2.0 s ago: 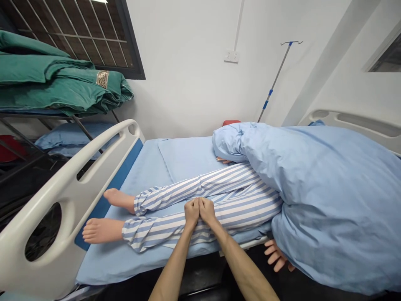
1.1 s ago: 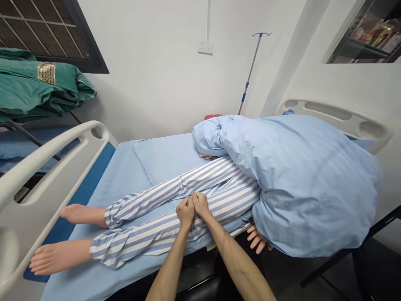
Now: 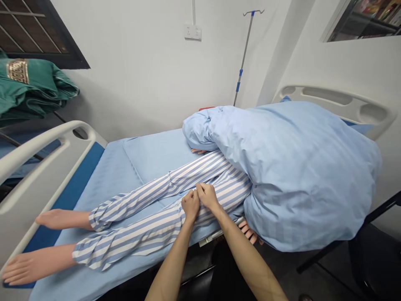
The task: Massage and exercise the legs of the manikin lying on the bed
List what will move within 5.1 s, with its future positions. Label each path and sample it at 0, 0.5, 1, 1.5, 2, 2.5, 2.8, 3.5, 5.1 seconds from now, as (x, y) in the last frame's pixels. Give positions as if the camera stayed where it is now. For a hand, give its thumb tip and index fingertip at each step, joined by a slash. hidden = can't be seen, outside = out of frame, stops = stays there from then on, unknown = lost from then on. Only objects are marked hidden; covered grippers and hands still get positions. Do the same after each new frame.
manikin's right leg in striped pajamas: (163, 186) (163, 186) (163, 186) (163, 186) (163, 186) (163, 186) (163, 186) (163, 186) (152, 157)
left hand: (194, 191)/(193, 201) (197, 186)/(195, 197) (203, 188)/(203, 198) (208, 182)/(206, 191) (211, 182)/(214, 193) (218, 174)/(221, 186) (220, 178)/(225, 187) (177, 192)/(180, 201) (56, 150)/(50, 153)
right hand: (197, 183)/(194, 195) (204, 187)/(203, 195) (207, 180)/(204, 190) (213, 181)/(212, 190) (218, 175)/(220, 185) (225, 176)/(225, 185) (227, 173)/(228, 182) (230, 175)/(230, 182) (60, 160)/(68, 145)

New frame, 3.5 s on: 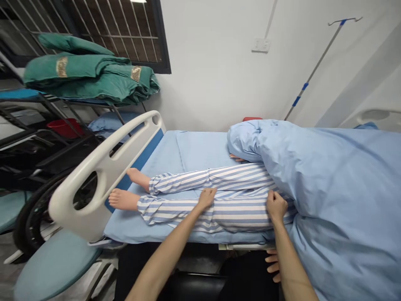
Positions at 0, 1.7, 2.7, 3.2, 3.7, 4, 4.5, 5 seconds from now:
manikin's right leg in striped pajamas: (203, 178) (205, 150) (200, 173) (201, 171) (229, 138) (228, 138) (198, 183) (207, 159)
left hand: (215, 187)/(214, 197) (160, 130)/(155, 131) (159, 166)/(154, 170) (159, 164)/(156, 167) (227, 73)/(204, 73) (194, 102)/(178, 100) (161, 181)/(159, 183) (170, 140)/(165, 141)
right hand: (271, 192)/(268, 199) (158, 137)/(164, 128) (159, 179)/(161, 170) (160, 169)/(162, 165) (214, 87)/(221, 77) (189, 113)/(193, 105) (163, 190)/(164, 180) (168, 149)/(172, 143)

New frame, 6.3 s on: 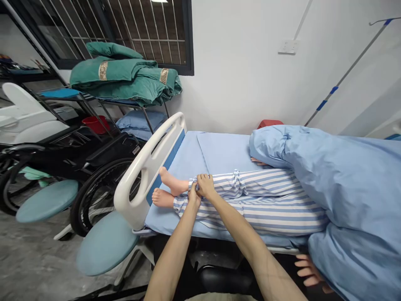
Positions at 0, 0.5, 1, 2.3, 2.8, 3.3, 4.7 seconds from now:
manikin's right leg in striped pajamas: (232, 184) (225, 173) (235, 183) stops
manikin's left leg in striped pajamas: (239, 214) (239, 214) (236, 213) (272, 177) (237, 198) (274, 177) (252, 194)
left hand: (198, 181)/(197, 182) (199, 173)/(196, 175) (183, 208)/(180, 208) (231, 136)/(218, 135) unknown
right hand: (200, 186)/(199, 179) (199, 179)/(197, 174) (187, 216)/(188, 202) (225, 146)/(228, 141) (199, 186)/(201, 179) (238, 143)/(240, 138) (206, 174)/(212, 166)

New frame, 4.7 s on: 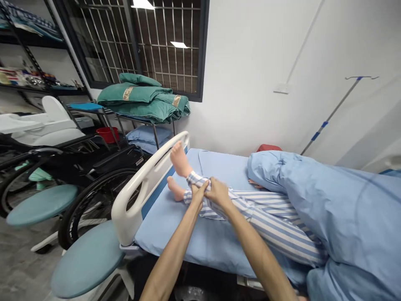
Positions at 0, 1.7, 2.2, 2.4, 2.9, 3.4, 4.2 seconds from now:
manikin's right leg in striped pajamas: (251, 199) (251, 199) (227, 193) (229, 190) (250, 177) (264, 169) (244, 184)
manikin's left leg in striped pajamas: (246, 213) (230, 236) stops
left hand: (209, 180)/(202, 178) (170, 219)/(166, 213) (195, 199)/(198, 191) (189, 192)/(193, 188) (199, 184)/(200, 177) (228, 194)/(224, 186) (197, 176)/(200, 170)
right hand: (204, 190)/(210, 183) (177, 225)/(179, 215) (245, 218)/(247, 219) unknown

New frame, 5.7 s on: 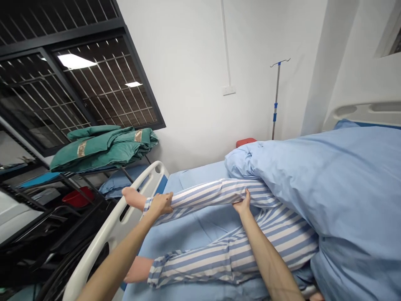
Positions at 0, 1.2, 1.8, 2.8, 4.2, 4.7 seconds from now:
manikin's right leg in striped pajamas: (216, 191) (225, 175) (210, 195) (200, 211) (203, 221) (203, 221)
manikin's left leg in striped pajamas: (222, 259) (222, 259) (222, 259) (222, 259) (248, 223) (232, 233)
left hand: (171, 208)/(172, 200) (204, 211)/(201, 205) (172, 208)/(175, 200) (186, 244)/(186, 233) (211, 257)/(208, 238) (185, 253)/(186, 233)

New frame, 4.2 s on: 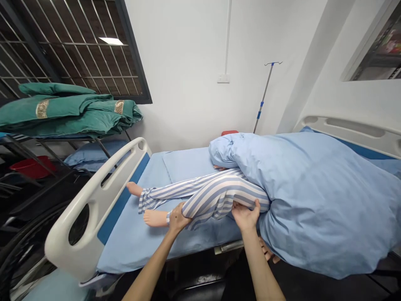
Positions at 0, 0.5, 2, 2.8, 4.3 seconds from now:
manikin's left leg in striped pajamas: (221, 192) (207, 199) (222, 197) (199, 212) (197, 210)
left hand: (187, 217)/(186, 204) (166, 213)/(168, 199) (185, 219)/(184, 204) (149, 223)/(155, 211) (147, 218)/(153, 206)
right hand: (254, 198)/(241, 195) (248, 202)/(237, 201) (255, 198)/(245, 196) (231, 213)/(227, 212) (231, 213)/(226, 214)

